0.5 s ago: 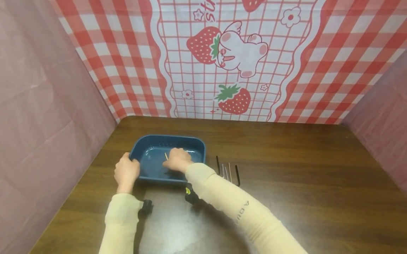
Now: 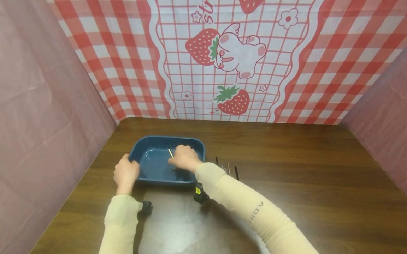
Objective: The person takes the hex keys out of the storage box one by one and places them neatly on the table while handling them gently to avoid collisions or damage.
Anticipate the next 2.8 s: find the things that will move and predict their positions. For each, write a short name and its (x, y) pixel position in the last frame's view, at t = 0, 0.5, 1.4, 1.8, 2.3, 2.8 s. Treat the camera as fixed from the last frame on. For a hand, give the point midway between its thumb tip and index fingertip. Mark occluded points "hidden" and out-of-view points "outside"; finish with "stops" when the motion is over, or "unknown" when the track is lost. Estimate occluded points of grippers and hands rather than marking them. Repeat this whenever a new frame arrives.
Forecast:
pale gold L-shaped hex key: (172, 155) (178, 151) (200, 153) (215, 153) (230, 160) (245, 176)
right hand: (179, 161) (183, 154) (203, 152) (219, 153) (235, 161) (248, 172)

